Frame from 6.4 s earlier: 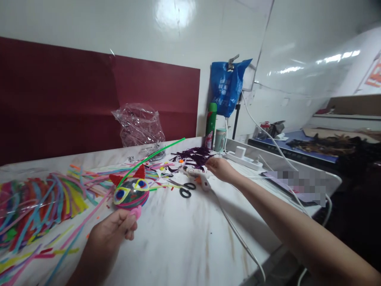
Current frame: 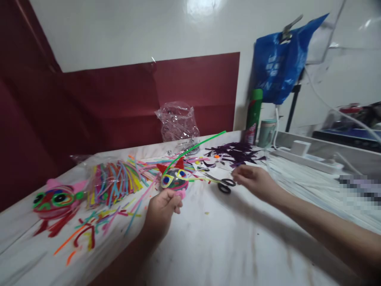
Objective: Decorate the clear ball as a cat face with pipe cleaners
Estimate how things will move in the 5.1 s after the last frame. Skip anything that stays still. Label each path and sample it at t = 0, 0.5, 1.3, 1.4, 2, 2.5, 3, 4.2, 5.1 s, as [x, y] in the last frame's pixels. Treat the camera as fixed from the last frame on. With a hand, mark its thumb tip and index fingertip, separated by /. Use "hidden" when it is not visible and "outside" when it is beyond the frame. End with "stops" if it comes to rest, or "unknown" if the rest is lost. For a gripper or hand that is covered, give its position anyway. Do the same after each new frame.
small pink pipe cleaner coil: [181, 194] [178, 195] [182, 203] [182, 202] [181, 201] [179, 199] [182, 197] [183, 201] [184, 194]
left hand: [180, 195]/[177, 204] [179, 196]/[176, 204] [184, 203]/[179, 212] [184, 203]/[179, 211] [181, 201]/[185, 202] [178, 197]/[177, 200] [171, 191]/[175, 195] [182, 198]/[181, 203] [165, 189]/[164, 198]
right hand: [233, 179]/[234, 181] [177, 195]/[183, 199] [188, 204]/[185, 213] [188, 206]/[185, 213] [183, 200]/[188, 208] [179, 201]/[183, 207] [183, 195]/[188, 205] [185, 198]/[188, 210] [183, 191]/[190, 201]

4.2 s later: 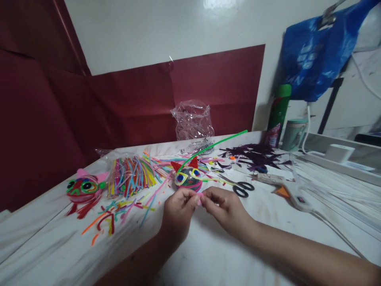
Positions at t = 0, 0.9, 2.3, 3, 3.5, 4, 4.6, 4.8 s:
left hand: [198, 196]/[197, 200] [181, 185]/[179, 194] [189, 191]/[191, 190] [192, 192]/[195, 201] [198, 196]/[199, 199] [196, 196]/[194, 203] [193, 190]/[194, 199] [200, 199]/[198, 200]
right hand: [201, 196]/[204, 209] [200, 189]/[206, 200] [200, 194]/[206, 202] [200, 195]/[207, 203] [199, 196]/[208, 203] [197, 196]/[204, 204] [198, 197]/[203, 202] [197, 202]/[202, 206]

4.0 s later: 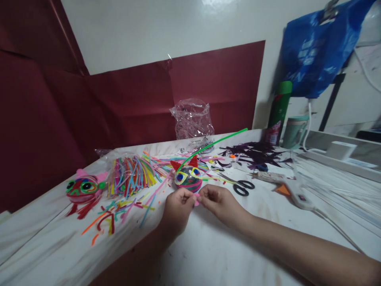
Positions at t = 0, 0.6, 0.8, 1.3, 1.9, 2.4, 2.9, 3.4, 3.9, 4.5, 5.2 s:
small pink pipe cleaner coil: [197, 199] [199, 197] [198, 203] [193, 192] [198, 199] [198, 204] [194, 192] [199, 195] [200, 193] [198, 197] [197, 194]
left hand: [196, 195]/[193, 202] [193, 189]/[194, 198] [200, 198]/[197, 200] [192, 190]/[191, 194] [197, 196]/[197, 199] [199, 199]/[198, 203] [191, 189]/[190, 193] [200, 196]/[196, 202] [201, 196]/[198, 200] [200, 199]/[198, 204] [198, 196]/[197, 202]

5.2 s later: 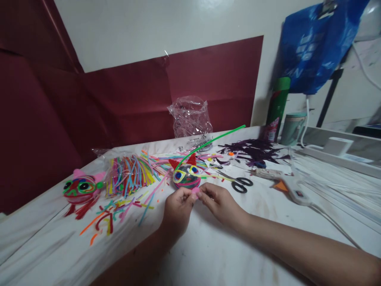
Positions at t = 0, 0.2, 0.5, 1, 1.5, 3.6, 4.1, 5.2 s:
small pink pipe cleaner coil: [195, 192] [198, 193] [196, 196] [190, 189] [196, 192] [205, 199] stops
white hot glue gun: [285, 182] [285, 182] [285, 182] [285, 182] [285, 182] [280, 173] [232, 169] [226, 189]
left hand: [196, 195]/[195, 200] [196, 195]/[196, 204] [194, 195]/[194, 204] [188, 190]/[189, 200] [189, 189]/[191, 199] [181, 181]/[170, 170] [188, 183]/[175, 165] [197, 189]/[186, 168]
right hand: [196, 192]/[201, 201] [198, 192]/[204, 201] [197, 194]/[201, 203] [195, 188]/[200, 201] [195, 193]/[205, 203] [274, 186]/[293, 189] [227, 186]/[230, 192] [231, 198]/[229, 203]

